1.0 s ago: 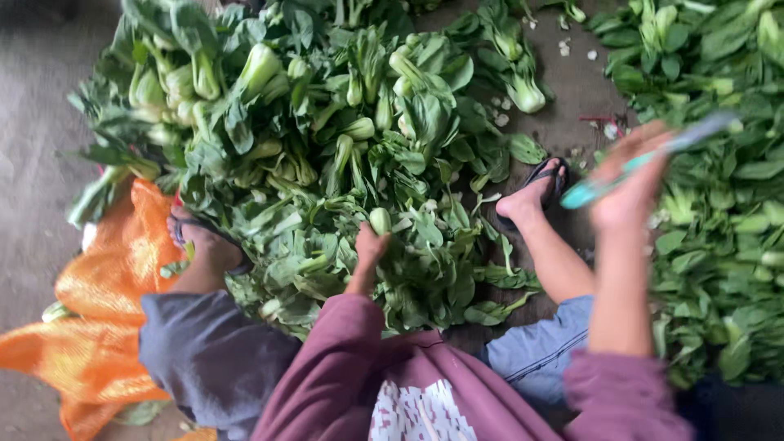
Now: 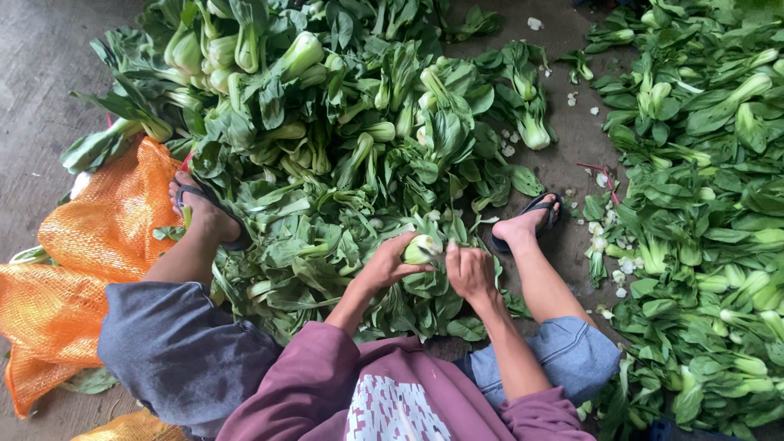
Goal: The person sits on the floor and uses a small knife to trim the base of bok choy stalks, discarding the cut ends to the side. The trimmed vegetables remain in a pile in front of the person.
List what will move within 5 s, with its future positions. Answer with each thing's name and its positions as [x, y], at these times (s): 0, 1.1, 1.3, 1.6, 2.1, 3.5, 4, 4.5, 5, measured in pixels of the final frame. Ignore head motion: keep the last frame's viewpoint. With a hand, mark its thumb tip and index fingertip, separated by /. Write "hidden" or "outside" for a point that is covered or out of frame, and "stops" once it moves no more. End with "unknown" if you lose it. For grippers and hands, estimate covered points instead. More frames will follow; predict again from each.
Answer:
small knife with teal handle: [452, 233] [414, 203] [413, 206] [411, 212] [468, 228] [423, 241] [415, 251] [444, 263] [411, 254]
slender leafy bok choy: [371, 172] [371, 172] [371, 172] [383, 197] [405, 225] [416, 251] [414, 267] [426, 259] [390, 247]
left hand: [431, 270]/[427, 243] [405, 282]/[387, 281] [395, 268]/[384, 258] [376, 216]/[377, 203] [398, 243]/[402, 204] [411, 244]/[407, 228] [409, 255]/[408, 248] [380, 230]/[394, 236] [372, 236]/[389, 226]
right hand: [454, 243]/[457, 265] [387, 189]/[398, 187] [348, 191]/[372, 169] [387, 221]/[387, 208] [473, 238]/[466, 249] [420, 265]/[429, 245] [413, 275]/[423, 252] [419, 256]/[422, 249] [395, 261]/[406, 247]

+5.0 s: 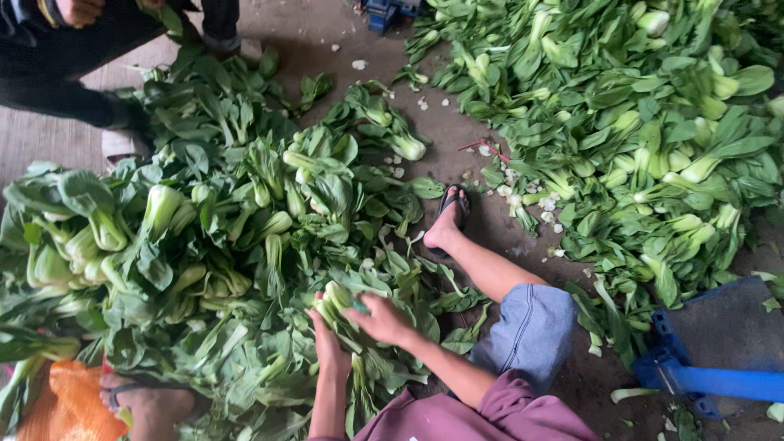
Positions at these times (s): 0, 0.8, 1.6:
small knife with teal handle: [355, 304] [414, 282] [366, 229]
slender leafy bok choy: [336, 309] [396, 287] hidden
left hand: [311, 310]/[324, 291] [338, 316]/[333, 331] [340, 303]/[338, 292]
right hand: [343, 319]/[348, 300] [414, 233]/[403, 237] [331, 216]/[350, 215]

